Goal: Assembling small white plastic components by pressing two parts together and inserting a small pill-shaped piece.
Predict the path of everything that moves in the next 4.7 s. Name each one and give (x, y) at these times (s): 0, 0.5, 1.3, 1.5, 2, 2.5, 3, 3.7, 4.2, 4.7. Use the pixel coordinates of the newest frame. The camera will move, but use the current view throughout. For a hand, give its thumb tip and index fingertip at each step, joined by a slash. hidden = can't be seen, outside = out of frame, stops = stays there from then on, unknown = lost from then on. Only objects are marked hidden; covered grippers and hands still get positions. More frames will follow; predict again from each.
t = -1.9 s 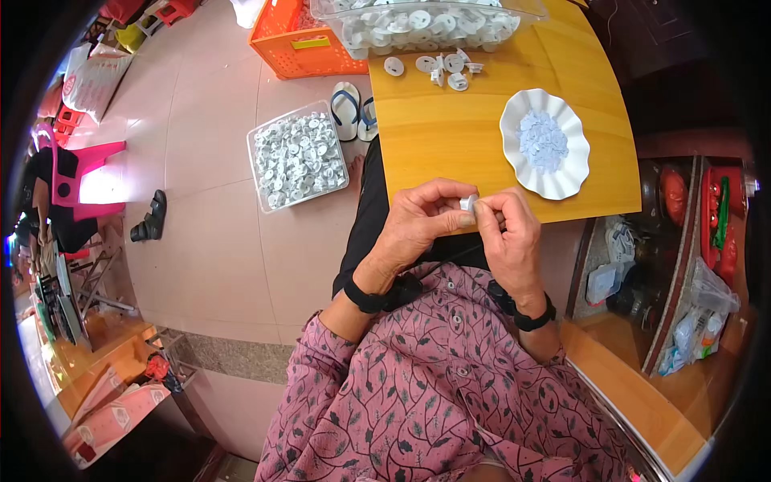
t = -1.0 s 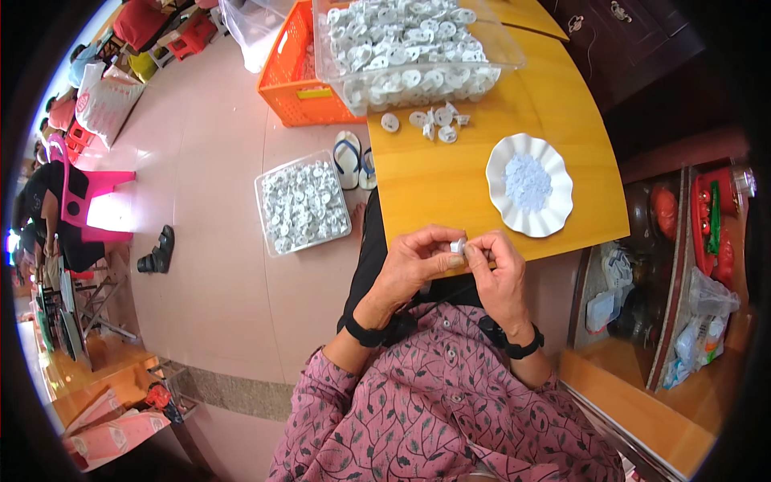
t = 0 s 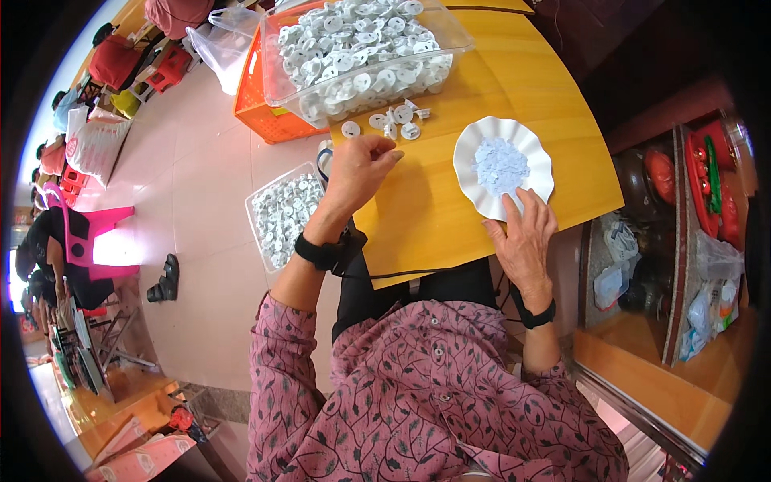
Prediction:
white round plastic component: (410, 130) (416, 132) (419, 183) (416, 184) (422, 193) (432, 225) (432, 231) stops
small pale blue insert: hidden hidden (510, 222) (513, 217) (509, 202) (489, 215) (464, 229) hidden hidden hidden
left hand: (396, 153)/(390, 148) (416, 144)/(407, 128) (415, 186)/(407, 174) (413, 187)/(403, 176) (419, 191)/(419, 181) (418, 231)/(433, 210) (422, 237)/(432, 214) (421, 244)/(428, 219) stops
right hand: (489, 223)/(508, 198) (505, 224)/(509, 214) (517, 224)/(513, 220) (514, 219)/(512, 216) (513, 208)/(514, 203) (497, 215)/(492, 212) (474, 229)/(468, 224) (451, 237)/(448, 232) stops

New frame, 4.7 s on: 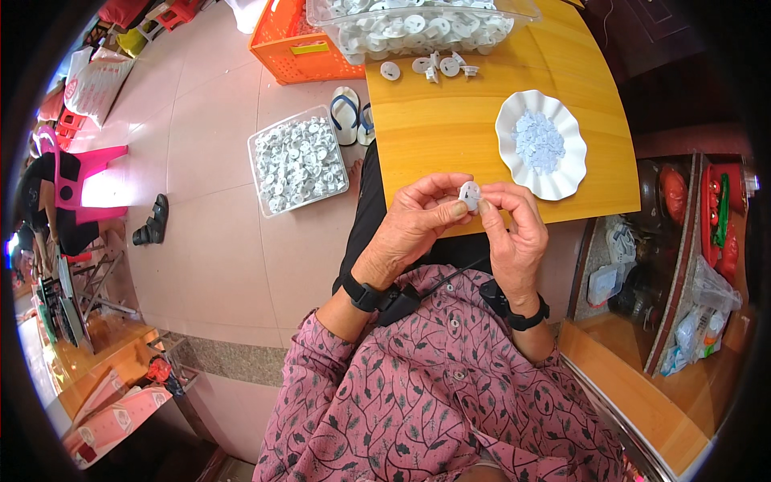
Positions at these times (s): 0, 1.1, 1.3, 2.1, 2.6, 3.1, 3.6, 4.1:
white round plastic component: (470, 196) (466, 194) (466, 193) (460, 195) (448, 197) (440, 194) (435, 194) (430, 197)
left hand: (459, 207)/(466, 178) (456, 205)/(462, 176) (456, 205)/(461, 176) (448, 205)/(455, 178) (441, 208)/(444, 180) (429, 205)/(435, 180) stops
right hand: (484, 202)/(489, 199) (481, 199)/(484, 196) (481, 199)/(484, 196) (475, 200)/(479, 199) (462, 202)/(466, 198) (453, 199)/(457, 197) (448, 199)/(452, 197) (443, 201)/(447, 199)

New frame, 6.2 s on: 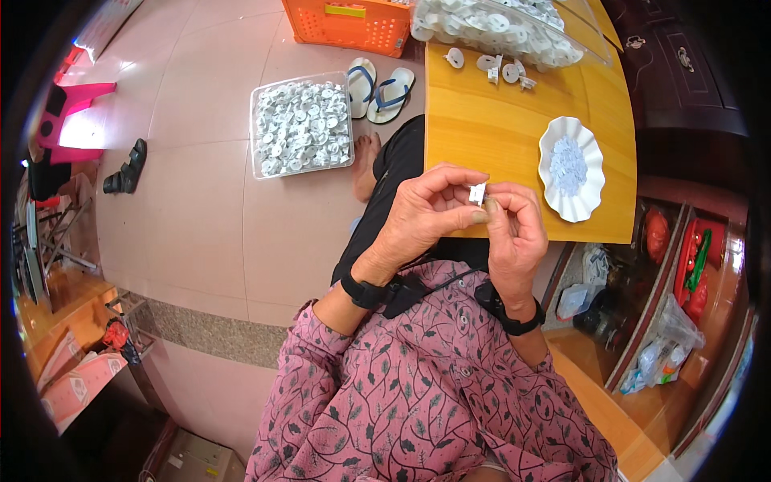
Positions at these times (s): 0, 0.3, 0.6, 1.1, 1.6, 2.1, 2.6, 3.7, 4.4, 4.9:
white round plastic component: (477, 194) (474, 193) (475, 193) (478, 196) (487, 195) (497, 192) (520, 181) hidden hidden hidden
white round plastic component: (454, 58) (454, 58) (454, 58) (454, 58) (454, 58) (454, 58) (454, 58) (437, 56) (487, 93) (477, 131)
left hand: (479, 218)/(480, 181) (475, 213)/(479, 181) (470, 209)/(476, 176) (472, 212)/(478, 176) (478, 207)/(484, 176) (488, 202)/(492, 177) (513, 189)/(516, 171) (447, 66)/(436, 45) (492, 113)/(502, 86) (481, 143)/(487, 123)
right hand: (489, 203)/(494, 201) (488, 205)/(492, 198) (490, 203)/(494, 200) (494, 207)/(501, 202) (505, 206)/(509, 201) (515, 216)/(519, 199) (528, 211)/(541, 186) (523, 218)/(527, 207) (550, 207)/(564, 198) (544, 219)/(560, 206)

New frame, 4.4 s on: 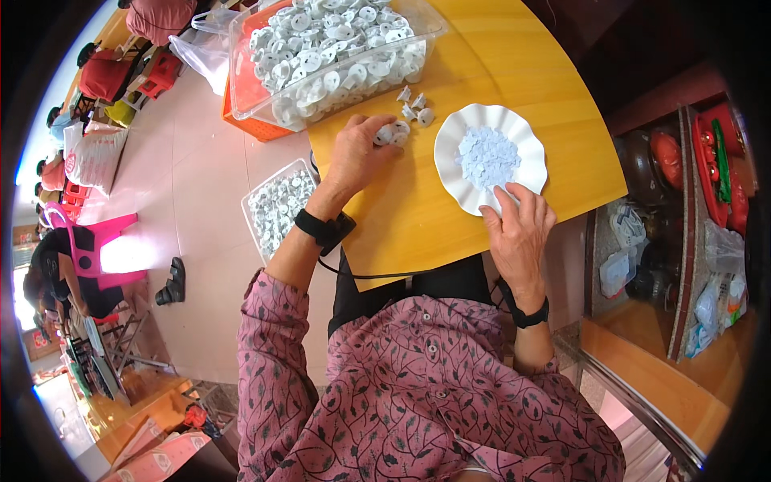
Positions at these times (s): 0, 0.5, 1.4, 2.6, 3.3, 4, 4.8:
white round plastic component: (383, 135) (386, 176) (408, 244) (412, 248) (417, 243) (409, 239) (411, 238)
left hand: (394, 151)/(391, 120) (391, 186)/(389, 164) (413, 261)/(412, 230) (420, 251)/(413, 239) (414, 250)/(411, 232) stops
right hand: (487, 211)/(499, 193) (488, 224)/(496, 204) (497, 221)/(499, 212) (452, 229)/(460, 221) (442, 235)/(440, 224) (428, 244)/(427, 238) (432, 240)/(430, 232)

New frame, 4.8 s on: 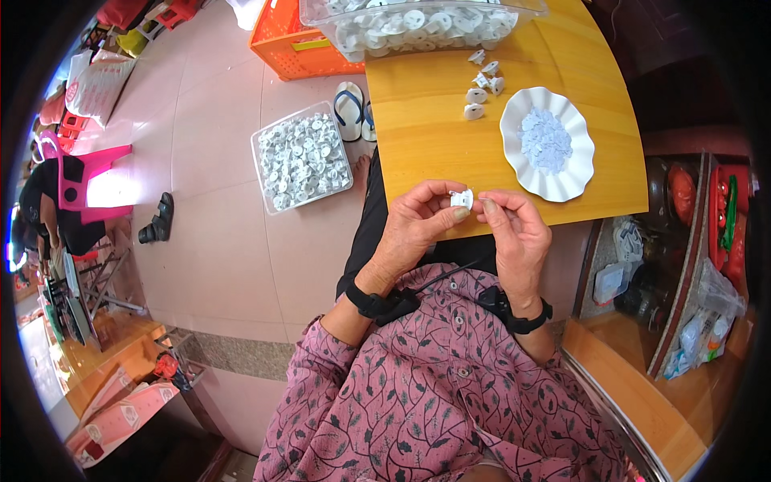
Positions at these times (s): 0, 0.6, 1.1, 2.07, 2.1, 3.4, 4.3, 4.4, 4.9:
left hand: (461, 212)/(462, 189) (444, 201)/(460, 183) (441, 200)/(454, 180) (447, 208)/(455, 185) (448, 208)/(456, 185) (444, 201)/(453, 183) (443, 199)/(452, 181) (443, 201)/(452, 183) (447, 205)/(454, 185)
right hand: (488, 206)/(487, 197) (489, 205)/(491, 191) (478, 207)/(484, 194) (473, 207)/(474, 195) (472, 207)/(474, 194) (468, 207)/(473, 204) stops

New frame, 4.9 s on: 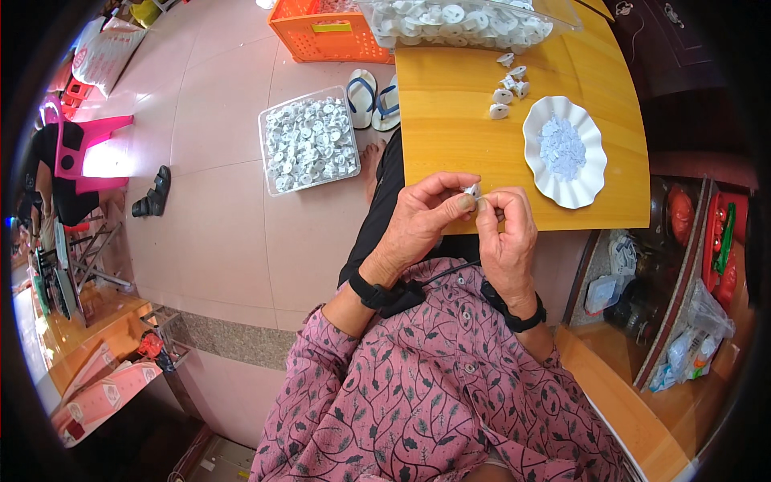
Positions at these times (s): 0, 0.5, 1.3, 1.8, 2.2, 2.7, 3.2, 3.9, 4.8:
white round plastic component: (472, 193) (473, 191) (458, 199) (455, 200) (452, 201) (456, 206) (452, 200) (446, 195) (443, 197)
left hand: (467, 199)/(474, 180) (468, 200)/(475, 178) (463, 221)/(463, 186) (456, 221)/(459, 183) (457, 224)/(457, 184) (460, 230)/(463, 191) (456, 224)/(459, 184) (440, 211)/(449, 177) unknown
right hand: (483, 205)/(490, 202) (483, 204)/(490, 203) (472, 209)/(477, 213) (469, 208)/(472, 210) (465, 211)/(471, 211) (469, 212)/(477, 215) (467, 210)/(470, 210) (473, 207)/(479, 208) (458, 206)/(466, 205)

